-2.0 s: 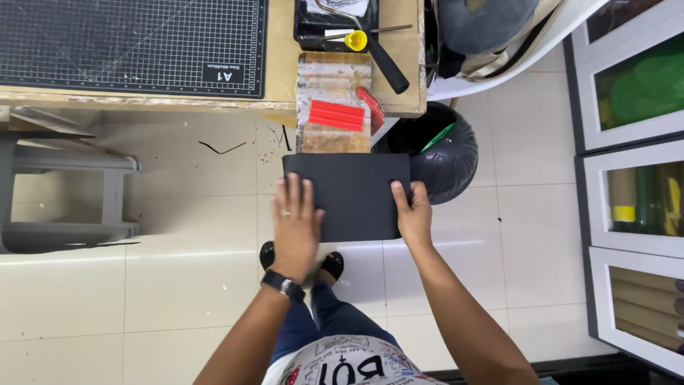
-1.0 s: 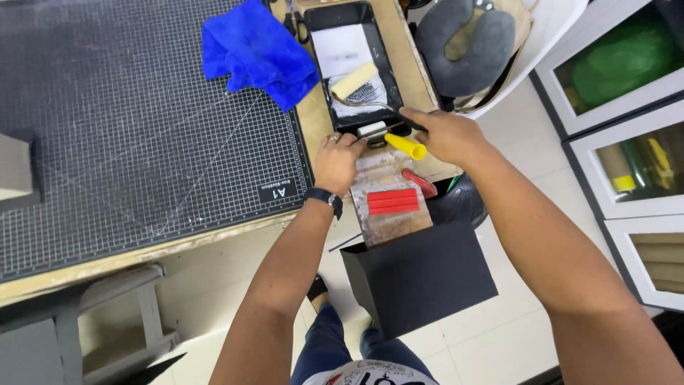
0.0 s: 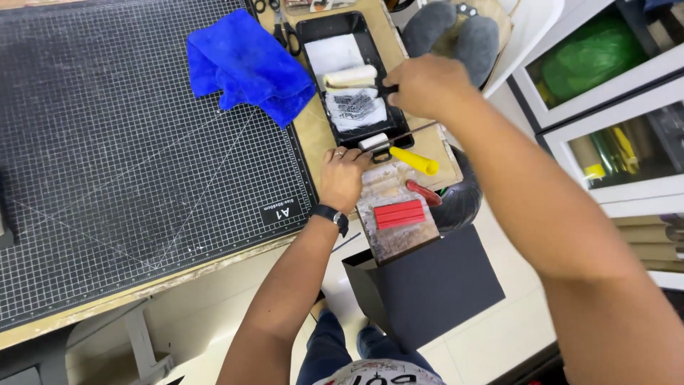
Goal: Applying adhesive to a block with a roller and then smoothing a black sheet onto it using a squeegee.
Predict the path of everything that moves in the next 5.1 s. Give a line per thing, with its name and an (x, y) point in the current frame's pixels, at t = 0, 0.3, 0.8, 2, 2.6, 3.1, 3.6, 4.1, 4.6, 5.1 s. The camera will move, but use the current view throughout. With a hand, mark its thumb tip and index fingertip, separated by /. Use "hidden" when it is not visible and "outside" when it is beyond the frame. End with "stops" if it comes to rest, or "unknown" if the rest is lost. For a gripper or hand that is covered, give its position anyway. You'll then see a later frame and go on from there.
cream paint roller with black handle: (363, 83) (364, 82) (373, 111) (567, 135) (573, 272) (481, 308) (471, 279) (449, 306) (441, 342) (420, 308)
black sheet: (436, 286) (436, 286) (436, 286) (436, 286) (320, 286) (321, 282) (317, 279) (326, 289) (335, 291) (341, 291)
left hand: (359, 164)/(369, 153) (362, 162)/(371, 151) (360, 163)/(370, 153) (459, 262)/(460, 231) (354, 347)/(357, 347) (407, 319)/(380, 303) (411, 309)/(389, 297) (414, 309)/(391, 300) (418, 314)/(395, 298) (424, 321)/(393, 300)
right hand: (387, 101)/(384, 86) (392, 100)/(391, 93) (404, 118)/(405, 121) (603, 208)/(609, 179) (650, 384)/(653, 353) outside/(550, 373) (530, 376)/(522, 350) outside/(493, 372) outside outside/(467, 383)

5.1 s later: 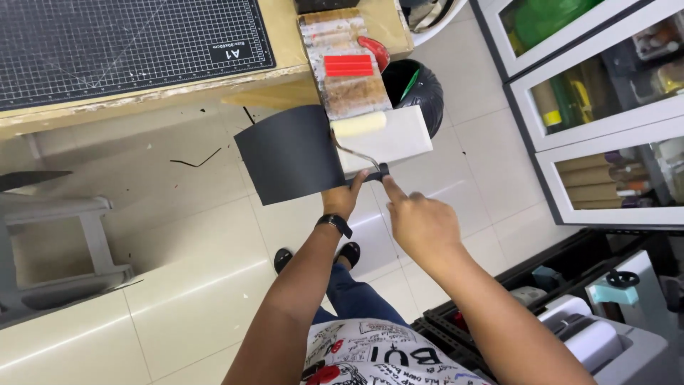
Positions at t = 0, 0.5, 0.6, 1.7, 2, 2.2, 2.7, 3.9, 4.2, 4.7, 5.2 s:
cream paint roller with black handle: (361, 155) (363, 163) (372, 186) (389, 190) (415, 167) (399, 162) (409, 156) (438, 148) (460, 144) (482, 123) (468, 115)
black sheet: (290, 154) (288, 155) (287, 158) (290, 154) (289, 153) (292, 153) (305, 149) (318, 143) (318, 144) (312, 146) (300, 145)
left hand: (365, 170)/(339, 157) (365, 171)/(341, 159) (365, 173)/(342, 161) (358, 173)/(341, 177) (363, 170)/(344, 168) (363, 171)/(339, 161) (372, 167)/(341, 155) (376, 163)/(336, 151) (376, 164)/(334, 152) stops
right hand: (396, 210)/(392, 189) (398, 219)/(392, 199) (409, 242)/(402, 220) (432, 242)/(422, 210) (500, 174)/(476, 155) (472, 149)/(448, 141) (475, 134)/(452, 129) (506, 126)/(484, 122) (526, 122)/(504, 117) (555, 101)/(533, 94) (532, 91)/(507, 87)

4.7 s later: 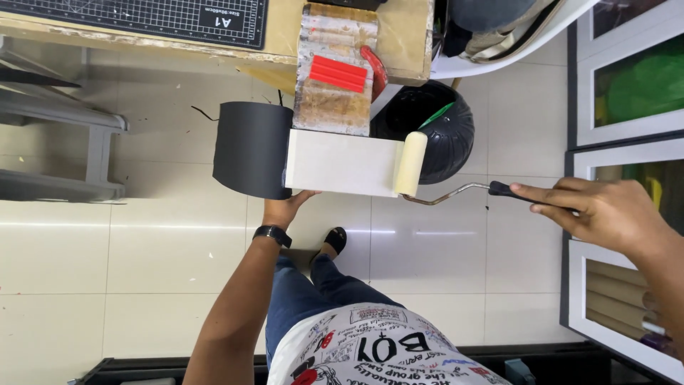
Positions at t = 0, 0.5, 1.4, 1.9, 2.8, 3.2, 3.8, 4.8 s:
cream paint roller with black handle: (447, 196) (432, 181) (341, 174) (372, 180) (328, 182) (330, 179) (358, 176) (421, 213)
right hand: (539, 206)/(514, 188) (513, 183)/(486, 167) (422, 172)/(398, 161) (448, 176)/(425, 169) (407, 180)/(381, 165) (410, 181)/(385, 166) (444, 175)/(420, 162) (502, 222)/(480, 206)

